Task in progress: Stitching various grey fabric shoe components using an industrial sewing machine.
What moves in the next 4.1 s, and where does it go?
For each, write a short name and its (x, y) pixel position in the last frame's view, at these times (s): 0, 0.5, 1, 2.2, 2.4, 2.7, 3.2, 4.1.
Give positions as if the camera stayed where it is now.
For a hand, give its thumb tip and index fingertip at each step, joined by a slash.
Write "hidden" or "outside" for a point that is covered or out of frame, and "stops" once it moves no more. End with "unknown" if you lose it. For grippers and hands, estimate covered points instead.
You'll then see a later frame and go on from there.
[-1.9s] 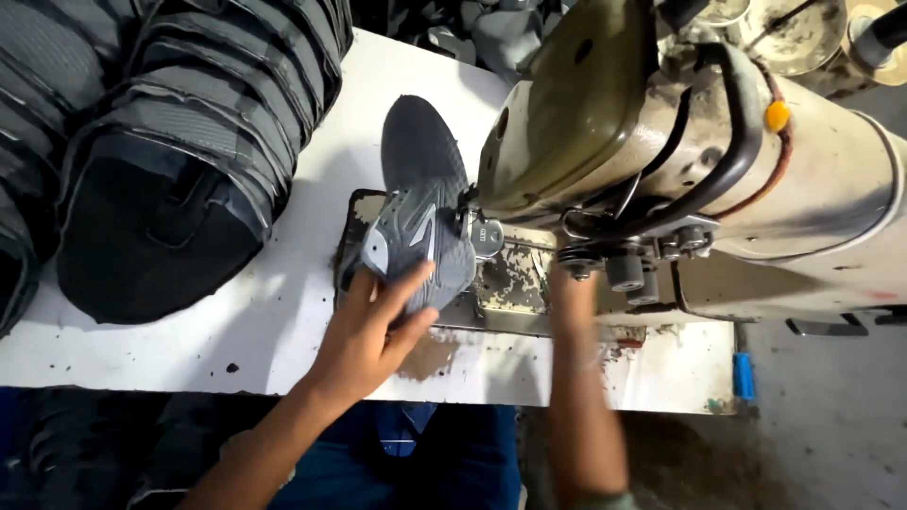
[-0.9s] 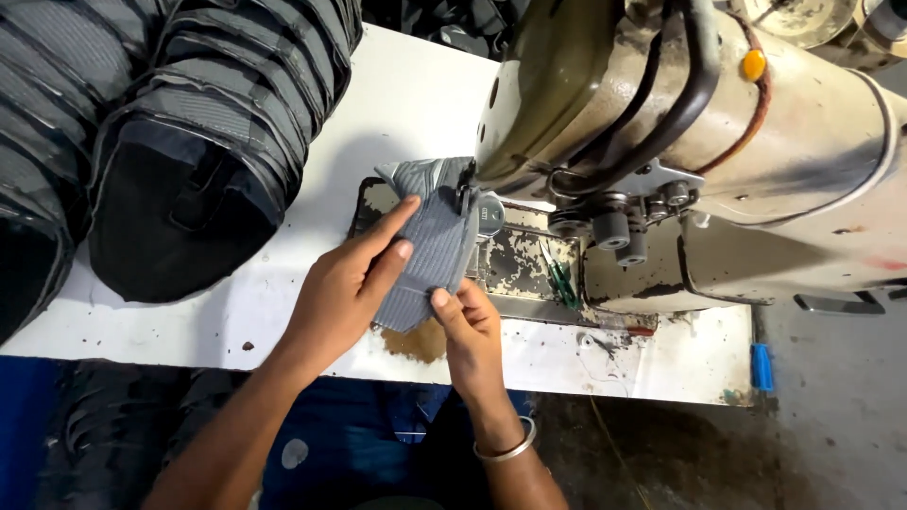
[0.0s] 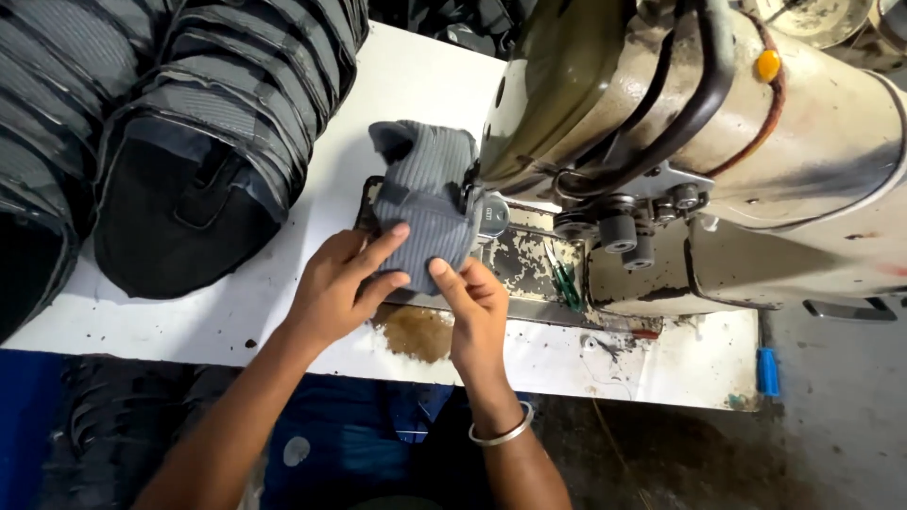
grey fabric shoe upper: (425, 210) (413, 196) (418, 192) (427, 201) (434, 189) stops
grey fabric shoe upper: (31, 255) (31, 255) (31, 255) (31, 255) (31, 255) (31, 255) outside (371, 388)
left hand: (406, 280)/(402, 229) (429, 239)/(419, 179) (439, 250)/(405, 197) (481, 148)/(493, 149) (477, 154)/(482, 119) (86, 213)/(21, 215) (86, 190)/outside (342, 447)/(303, 410)
right hand: (440, 266)/(428, 256) (446, 277)/(433, 264) (450, 267)/(438, 247) (452, 322)/(450, 319) (464, 322)/(458, 318) (459, 318)/(453, 318) (453, 313)/(450, 313) (381, 401)/(383, 375)

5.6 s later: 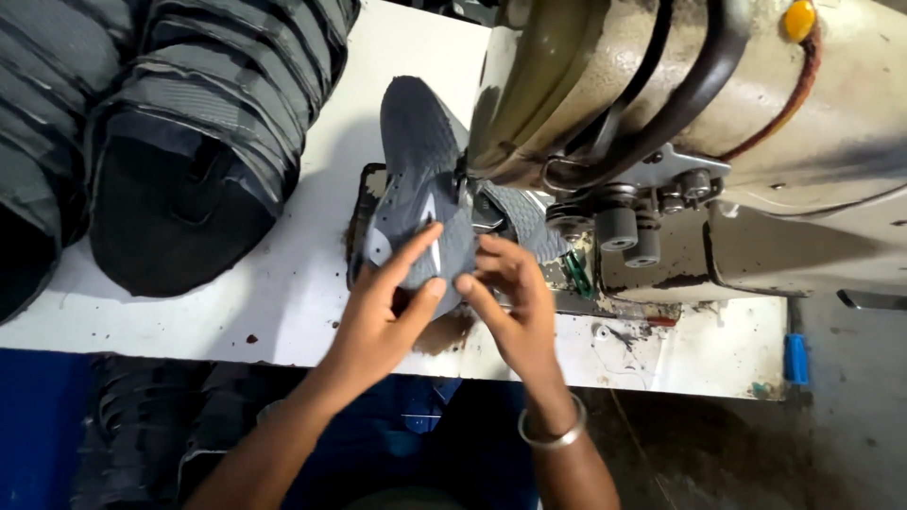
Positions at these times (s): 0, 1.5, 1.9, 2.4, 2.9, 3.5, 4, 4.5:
grey fabric shoe upper: (522, 220) (498, 28) hidden hidden hidden hidden hidden hidden
grey fabric shoe upper: (422, 198) (416, 212) (424, 182) (414, 236) (424, 217) (410, 184) (403, 193) (402, 177)
left hand: (440, 285)/(437, 227) (429, 276)/(432, 215) (422, 305)/(425, 264) (401, 275)/(408, 224) (408, 213)/(418, 169) (397, 256)/(398, 210) (417, 230)/(407, 165) (427, 216)/(392, 160)
right hand: (464, 285)/(483, 244) (540, 173)/(528, 166) (491, 260)/(466, 258) (448, 270)/(444, 218) (442, 269)/(436, 228) (433, 255)/(417, 248) (448, 259)/(429, 252) (454, 252)/(443, 218)

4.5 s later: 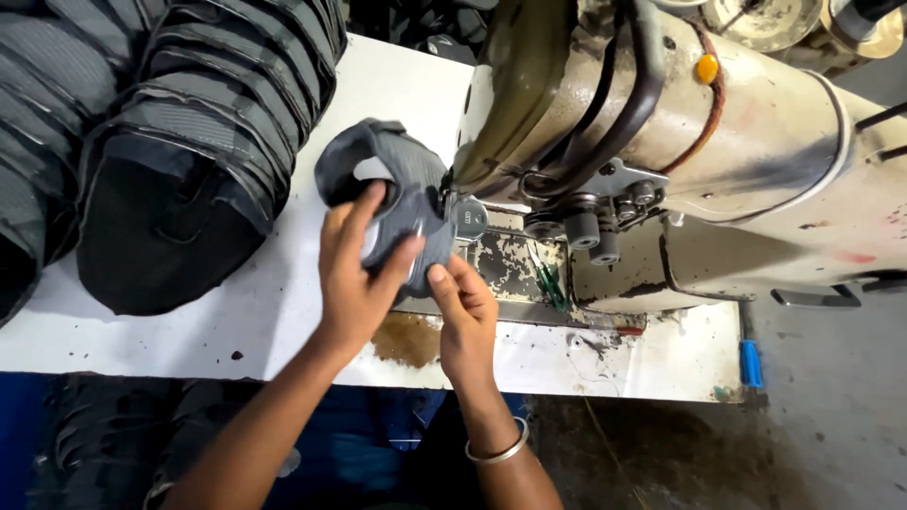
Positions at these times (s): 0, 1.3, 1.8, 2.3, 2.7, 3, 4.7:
grey fabric shoe upper: (390, 205) (409, 201) (413, 185) stops
left hand: (414, 240)/(383, 190) (453, 178)/(471, 150) (370, 305)/(367, 298) (377, 302)/(368, 299) (381, 301)/(370, 294) (376, 304)/(363, 302) unknown
right hand: (437, 272)/(427, 242) (459, 324)/(460, 329) (461, 341)/(466, 335) (469, 346)/(475, 350) (458, 346)/(464, 354) (454, 332)/(459, 339) unknown

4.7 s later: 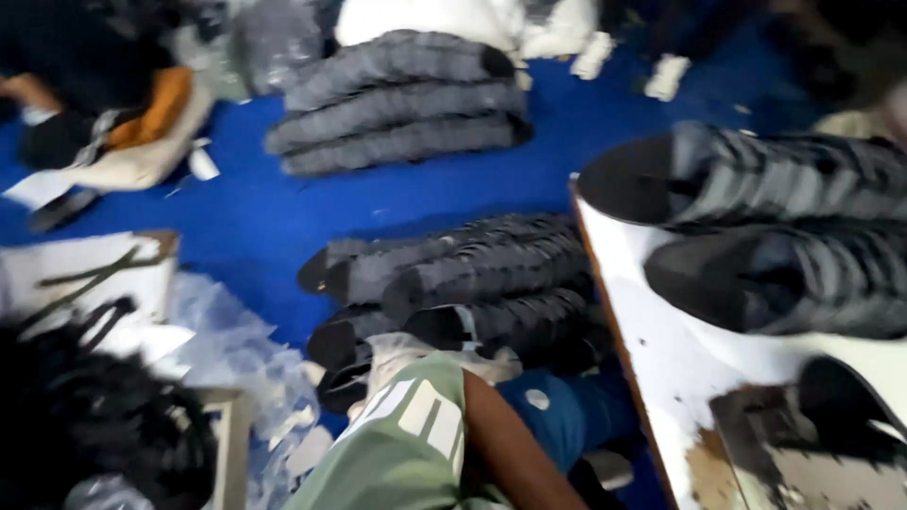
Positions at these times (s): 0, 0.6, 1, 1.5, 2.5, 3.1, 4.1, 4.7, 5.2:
grey fabric shoe upper: (652, 177) (652, 177) (652, 177) (640, 181) (682, 446) (742, 440) (853, 475) (883, 477) (896, 458)

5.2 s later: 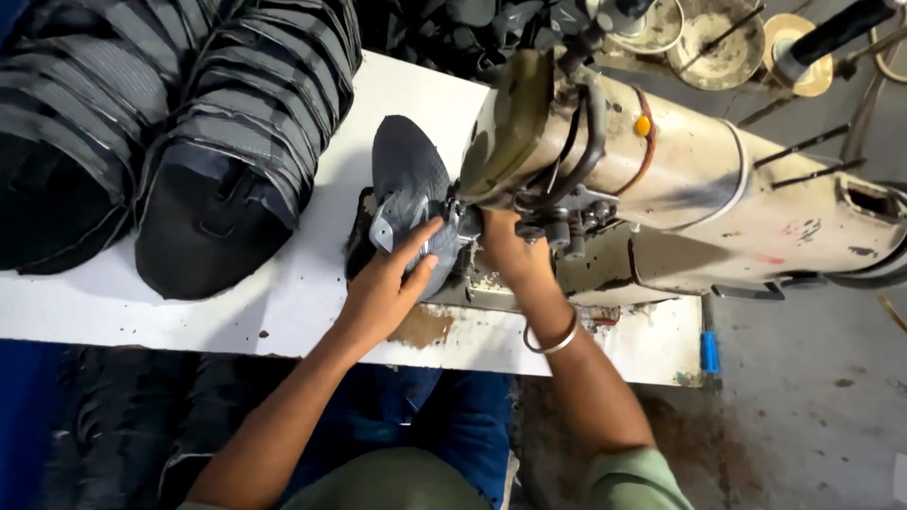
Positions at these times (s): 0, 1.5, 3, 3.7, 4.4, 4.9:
grey fabric shoe upper: (411, 210) (418, 248) (406, 225) (391, 248) (406, 191) (404, 210)
left hand: (434, 261)/(436, 219) (407, 248)/(411, 214) (415, 236)/(410, 192) (418, 259)/(406, 221) (441, 177)/(443, 150) (322, 162)/(311, 146)
right hand: (497, 214)/(494, 193) (436, 278)/(426, 250) (427, 277)/(413, 267) (437, 260)/(423, 254) (438, 308)/(431, 296) (429, 317)/(430, 319)

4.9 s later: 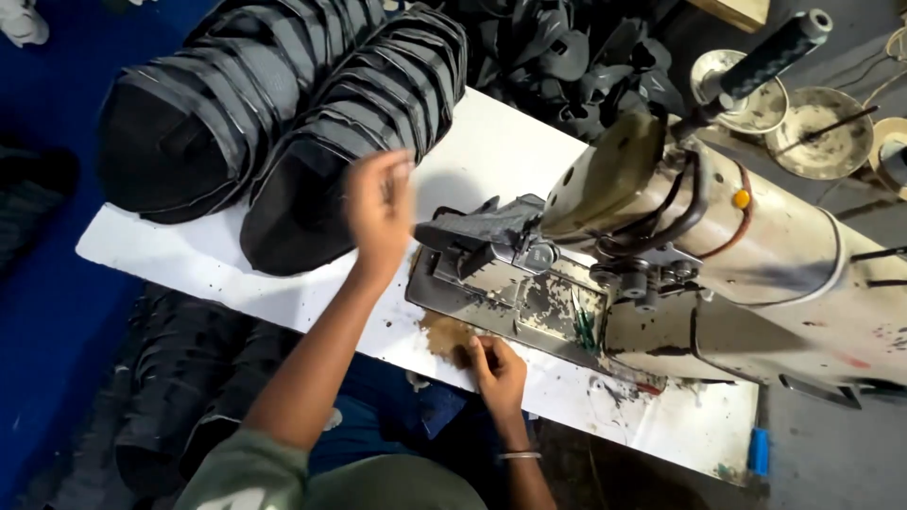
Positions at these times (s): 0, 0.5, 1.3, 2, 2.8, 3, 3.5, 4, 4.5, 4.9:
grey fabric shoe upper: (485, 231) (485, 231) (485, 231) (485, 231) (485, 231) (485, 231) (485, 231) (529, 170) (570, 114) hidden
grey fabric shoe upper: (309, 205) (293, 213) (406, 352) (411, 340) (494, 255) (494, 250) (494, 256) (500, 247) (499, 241) (492, 239)
left hand: (416, 178)/(411, 162) (383, 204)/(349, 174) (414, 425)/(401, 401) (434, 424)/(441, 397) (494, 294)/(501, 258) (497, 277)/(505, 244) (501, 276)/(506, 238) (504, 273)/(509, 236) (507, 264)/(512, 226) (485, 298)/(482, 254)
right hand: (474, 342)/(474, 344) (470, 342)/(472, 346) (416, 416)/(425, 392) (453, 392)/(445, 383) (527, 310)/(538, 304) (678, 349)/(694, 355) (713, 371)/(719, 370) (541, 277)/(556, 246) (559, 227)/(571, 218) (568, 262)/(549, 266)

